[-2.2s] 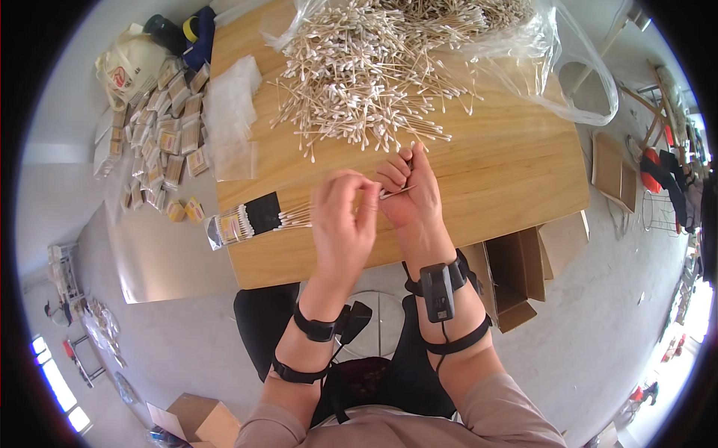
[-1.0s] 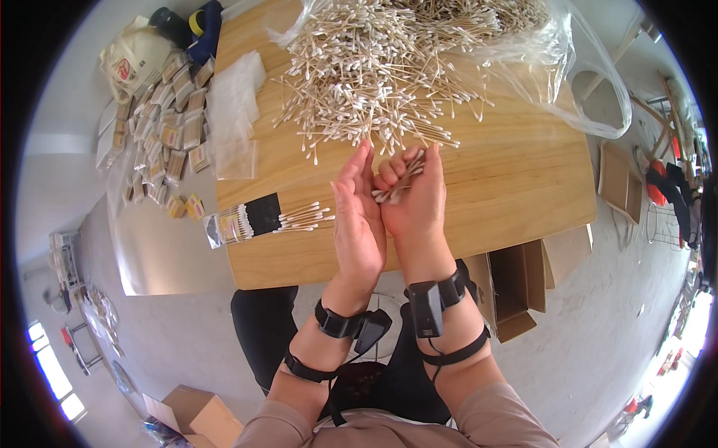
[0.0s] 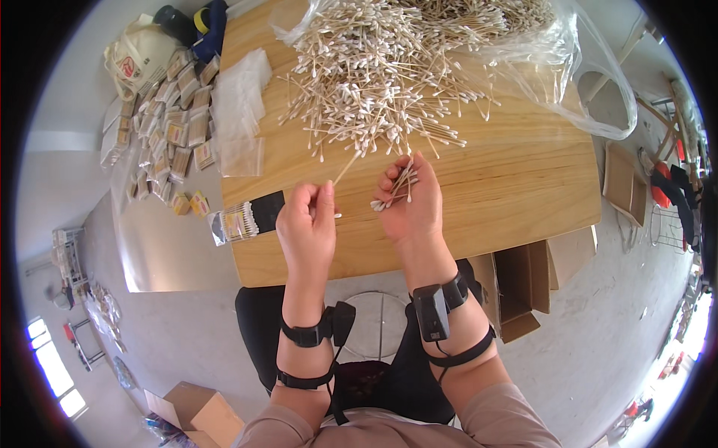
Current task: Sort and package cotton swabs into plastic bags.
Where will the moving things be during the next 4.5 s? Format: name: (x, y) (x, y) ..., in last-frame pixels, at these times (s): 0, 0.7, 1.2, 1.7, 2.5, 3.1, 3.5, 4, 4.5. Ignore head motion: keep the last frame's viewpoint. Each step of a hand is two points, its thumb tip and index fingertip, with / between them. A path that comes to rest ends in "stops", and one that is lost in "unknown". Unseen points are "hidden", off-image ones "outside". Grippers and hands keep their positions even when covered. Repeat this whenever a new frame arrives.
handful of cotton swabs: (398, 186) (404, 185) (405, 185) (405, 186) (386, 190) (400, 188) (381, 193) (415, 191) (554, 225)
wooden cotton swab: hidden (328, 150) (305, 168) (285, 182) hidden hidden hidden hidden hidden
wooden cotton swab: hidden hidden (322, 175) (322, 175) (322, 175) (316, 177) (347, 204) (319, 196) (317, 197)
left hand: (328, 186)/(326, 195) (329, 153)/(318, 151) (287, 175)/(287, 181) (259, 173)/(272, 183) (323, 169)/(320, 167) (316, 185)/(307, 183) (338, 193)/(332, 189) (304, 194)/(300, 193) (265, 195)/(288, 175)
right hand: (417, 153)/(402, 163) (427, 148)/(411, 163) (426, 148)/(412, 163) (424, 147)/(412, 164) (406, 154)/(389, 162) (416, 150)/(404, 162) (401, 157)/(383, 166) (434, 148)/(427, 160) (587, 189)/(580, 208)

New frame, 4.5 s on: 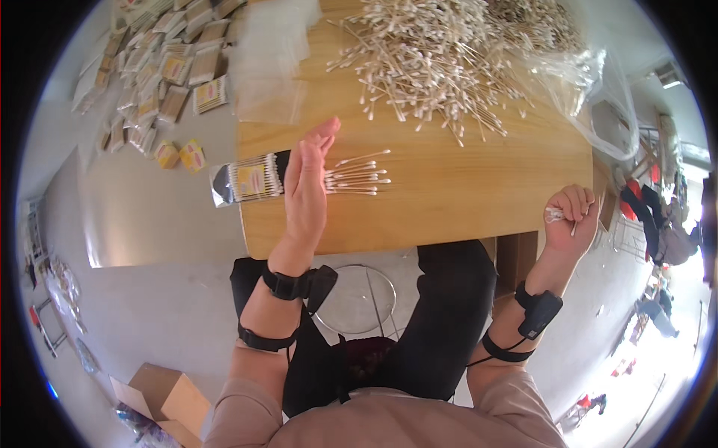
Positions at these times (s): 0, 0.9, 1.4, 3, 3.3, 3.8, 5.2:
wooden cotton swab: (363, 157) (363, 160) (352, 157) (351, 163) (425, 131) hidden hidden
left hand: (302, 146)/(326, 127) (345, 164)/(340, 162) (344, 162)/(338, 150) (351, 168)/(352, 160) (329, 150)/(336, 142) (358, 163)/(366, 151) (290, 153)/(328, 125)
right hand: (594, 191)/(589, 204) (534, 183)/(532, 176) (374, 157)/(370, 156) (359, 164)/(357, 162) (424, 138)/(421, 132) (549, 243)/(549, 239) (402, 121)/(421, 107)

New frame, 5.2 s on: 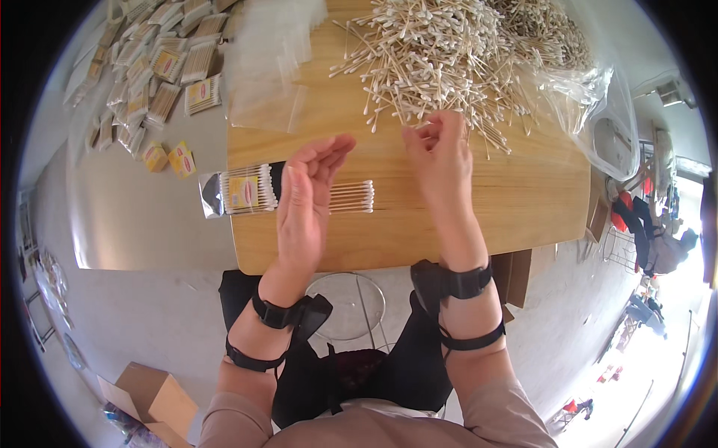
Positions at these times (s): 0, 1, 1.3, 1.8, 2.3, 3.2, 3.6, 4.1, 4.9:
wooden cotton swab: (404, 121) (352, 176) (352, 176) hidden hidden hidden hidden hidden hidden
wooden cotton swab: hidden hidden (434, 140) (375, 135) (304, 135) (324, 133) (338, 152) (353, 175) hidden
wooden cotton swab: hidden hidden hidden hidden (350, 159) (359, 147) (343, 175) hidden hidden
left hand: (292, 168)/(334, 138) (344, 178)/(337, 137) (332, 174)/(331, 143) (315, 167)/(325, 145) (307, 156)/(308, 135) (306, 154)/(303, 143) (307, 155)/(310, 148) (316, 153)/(326, 142) (254, 162)/(295, 128)
right hand: (409, 135)/(430, 122) (404, 148)/(398, 144) (457, 122)/(443, 125) (384, 161)/(370, 130) (380, 168)/(379, 168) (387, 151)/(388, 149) (369, 168)/(362, 163) (409, 147)/(396, 136) (421, 137)/(409, 126)

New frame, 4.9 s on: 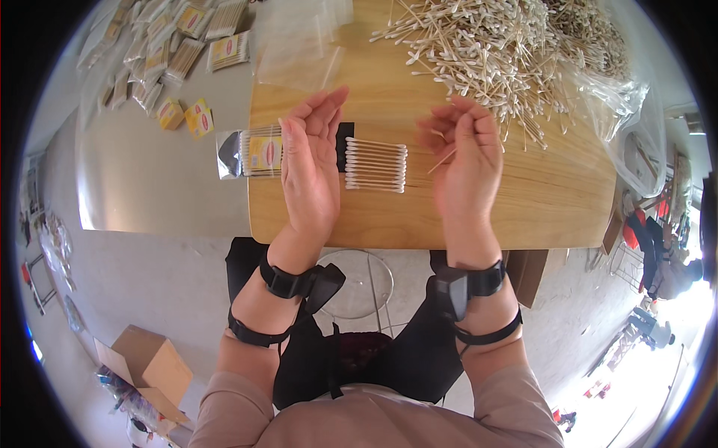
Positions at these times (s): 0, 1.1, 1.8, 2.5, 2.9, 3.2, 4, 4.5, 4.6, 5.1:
wooden cotton swab: hidden hidden (376, 140) (370, 141) (368, 141) (366, 143) (359, 143) (369, 140) (368, 141) (399, 124)
left hand: (282, 119)/(330, 89) (334, 151)/(337, 149) (364, 142)/(361, 135) (356, 136)/(354, 137) (352, 135)/(348, 140) (353, 136)/(348, 139) (347, 139)/(340, 142) (350, 139)/(346, 144) (356, 132)/(359, 134) (325, 109)/(349, 109)
right hand: (463, 116)/(452, 103) (392, 152)/(396, 151) (393, 158)/(392, 151) (379, 162)/(362, 167) (375, 163)/(365, 161) (371, 162)/(358, 161) (372, 160)/(356, 170) (380, 153)/(364, 162) (379, 156)/(362, 165) (416, 133)/(415, 131)

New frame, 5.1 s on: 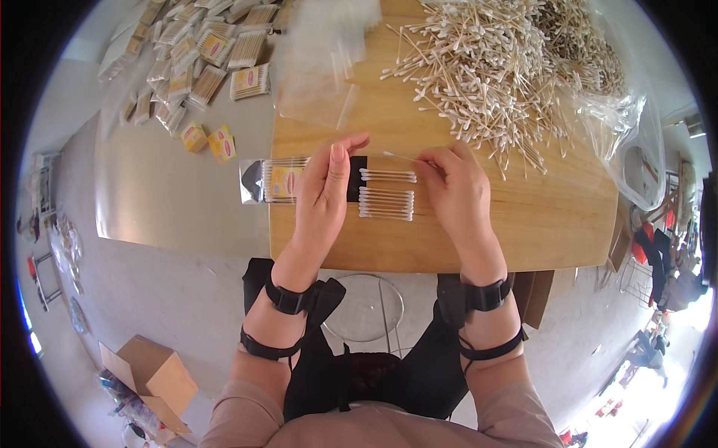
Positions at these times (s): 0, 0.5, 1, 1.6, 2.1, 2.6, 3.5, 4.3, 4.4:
wooden cotton swab: (406, 158) (397, 177) (397, 177) hidden hidden hidden hidden hidden hidden
wooden cotton swab: hidden hidden (436, 175) (397, 172) (396, 174) hidden hidden hidden hidden
wooden cotton swab: hidden hidden (472, 163) (472, 163) (446, 161) (418, 171) (580, 295) hidden hidden
left hand: (340, 145)/(361, 143) (362, 168)/(384, 149) (351, 160)/(379, 148) (339, 158)/(375, 137) (352, 160)/(379, 140) (373, 170)/(379, 162) (390, 183)/(402, 160) stops
right hand: (423, 164)/(421, 163) (467, 165)/(472, 164) (454, 191)/(459, 189) (430, 182)/(432, 173) (461, 174)/(464, 167) (438, 173)/(437, 166) (604, 278)/(592, 283) (466, 128)/(489, 93) (467, 125)/(486, 90)

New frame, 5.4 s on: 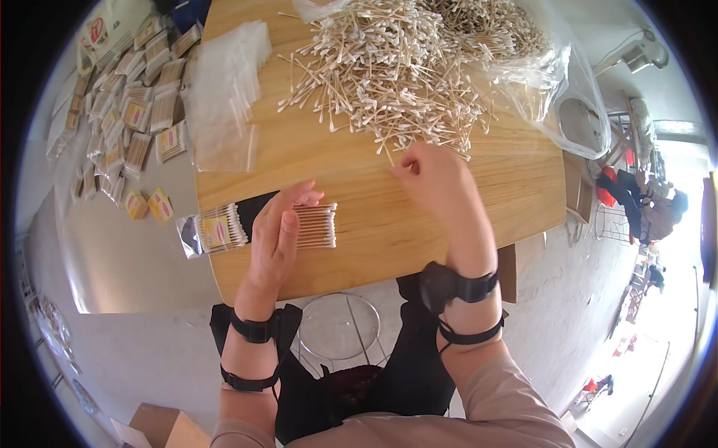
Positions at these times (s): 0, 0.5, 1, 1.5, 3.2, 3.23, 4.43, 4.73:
wooden cotton swab: (389, 156) (322, 188) (297, 200) (468, 159) hidden hidden hidden hidden
wooden cotton swab: hidden hidden hidden hidden (361, 157) (357, 159) (335, 178) (318, 183)
left hand: (293, 210)/(309, 187) (302, 198)/(290, 172) (258, 193)/(278, 184) (279, 193)/(299, 177) (237, 205)/(272, 170) (238, 204)/(273, 170) (333, 280)/(330, 274) (362, 323)/(352, 316)
right hand: (402, 170)/(411, 159) (348, 201)/(351, 198) (327, 210)/(328, 203) (472, 170)/(473, 164) (366, 194)/(366, 184) (363, 198)/(363, 190) (360, 186)/(361, 181) (344, 183)/(342, 181)

